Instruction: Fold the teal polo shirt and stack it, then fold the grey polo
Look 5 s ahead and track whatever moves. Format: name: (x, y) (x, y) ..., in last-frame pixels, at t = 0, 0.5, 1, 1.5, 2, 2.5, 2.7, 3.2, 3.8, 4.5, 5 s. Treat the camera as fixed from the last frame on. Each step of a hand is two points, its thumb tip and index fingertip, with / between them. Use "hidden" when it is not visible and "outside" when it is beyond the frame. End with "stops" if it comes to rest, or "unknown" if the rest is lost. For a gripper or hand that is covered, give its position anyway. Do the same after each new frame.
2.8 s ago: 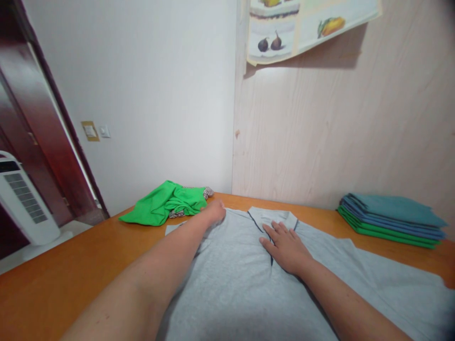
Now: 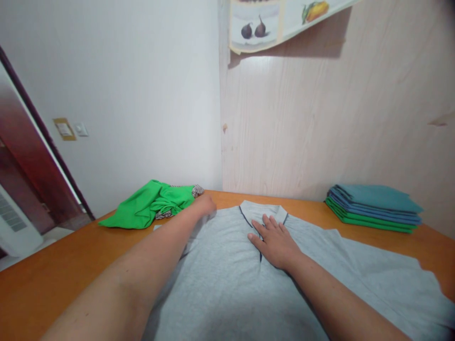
grey polo shirt: (249, 287) (250, 288) (254, 292) (256, 294) (256, 298) (255, 300) (256, 302) (254, 302) stops
left hand: (214, 206)/(212, 208) (226, 208)/(225, 207) (253, 227)/(253, 232) (253, 233)/(253, 236) (252, 242)/(254, 241) (255, 247)/(258, 244) (255, 248)/(260, 242) (254, 248)/(259, 237) (252, 246)/(260, 238) (268, 251)/(269, 251) (277, 294)/(270, 280)
right hand: (249, 235)/(253, 222) (250, 233)/(254, 219) (277, 221)/(274, 226) (270, 230)/(266, 231) (271, 231)/(268, 231) (266, 244)/(267, 241) (269, 241)/(268, 243) (264, 253)/(264, 239) (260, 250)/(265, 239) (271, 230)/(268, 225) (270, 228)/(269, 221)

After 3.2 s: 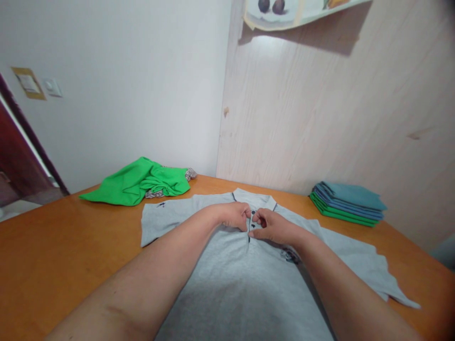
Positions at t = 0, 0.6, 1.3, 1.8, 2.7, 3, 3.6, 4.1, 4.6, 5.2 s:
grey polo shirt: (240, 277) (239, 276) (237, 277) (237, 279) (239, 277) (239, 277) (240, 276) (244, 274) (246, 272) (237, 259)
left hand: (243, 231)/(249, 222) (242, 229)/(250, 223) (258, 234)/(258, 233) (262, 269)/(257, 258) (265, 270)/(261, 248) (266, 273)/(262, 248) (265, 269)/(261, 247) (264, 270)/(260, 246) (265, 263)/(257, 253) (284, 209)/(285, 211)
right hand: (252, 236)/(254, 224) (250, 233)/(255, 224) (260, 217)/(258, 213) (260, 214)/(258, 209) (257, 212)/(258, 212) (258, 212)/(259, 210) (265, 214)/(263, 219) (291, 234)/(293, 225) (369, 239)/(358, 238) (363, 246)/(370, 250)

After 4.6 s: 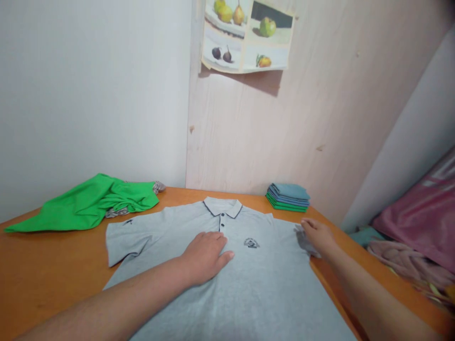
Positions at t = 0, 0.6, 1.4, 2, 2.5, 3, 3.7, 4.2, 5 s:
grey polo shirt: (220, 273) (212, 262) (209, 262) (208, 264) (207, 266) (212, 266) (221, 266) stops
left hand: (233, 254)/(227, 249) (247, 209)/(248, 211) (254, 214)/(251, 213) (264, 218)/(261, 216) (267, 220)/(265, 220) (266, 223)/(267, 219) (260, 220)/(263, 224) (273, 213)/(260, 220) (256, 219)/(256, 214)
right hand: (302, 222)/(297, 222) (300, 228)/(306, 230) (314, 233)/(313, 236) (314, 229)/(313, 234) (308, 236)/(320, 246) (315, 222)/(318, 227) (277, 252)/(273, 258) (298, 236)/(297, 241) (288, 261)/(290, 261)

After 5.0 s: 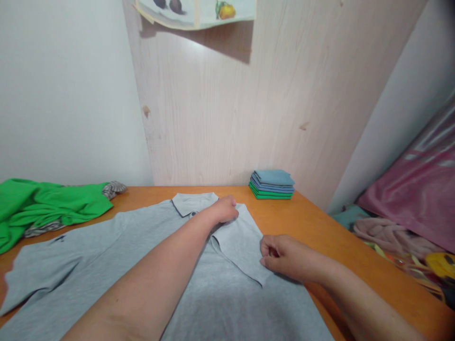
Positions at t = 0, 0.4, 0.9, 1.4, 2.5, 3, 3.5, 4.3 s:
grey polo shirt: (185, 282) (186, 282) (185, 282) (185, 284) (187, 291) (189, 299) (192, 306) (190, 311)
left hand: (234, 214)/(234, 209) (240, 211)/(244, 209) (247, 223)/(247, 211) (249, 213)/(251, 212) (243, 210)/(241, 206) (239, 245)/(235, 225) (240, 246)/(235, 225) (200, 252)/(193, 230)
right hand: (266, 263)/(269, 262) (267, 264)/(268, 261) (264, 269)/(267, 267) (262, 282)/(266, 275) (265, 280)/(269, 263) (264, 278)/(269, 263) (263, 272)/(272, 261) (250, 252)/(264, 258)

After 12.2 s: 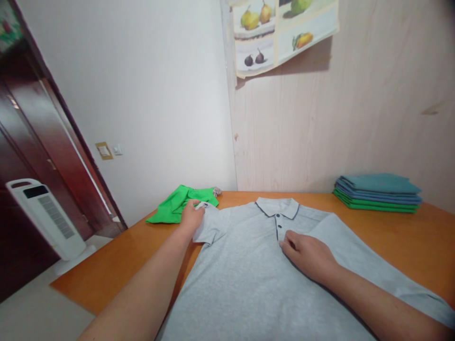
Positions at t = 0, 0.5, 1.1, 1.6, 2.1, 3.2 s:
grey polo shirt: (274, 282) (276, 282) (276, 282) (278, 283) (278, 279) (278, 272)
left hand: (203, 208)/(200, 203) (244, 204)/(242, 202) (245, 230)/(242, 223) (256, 226)/(249, 219) (260, 222)/(255, 218) (255, 208)/(253, 206)

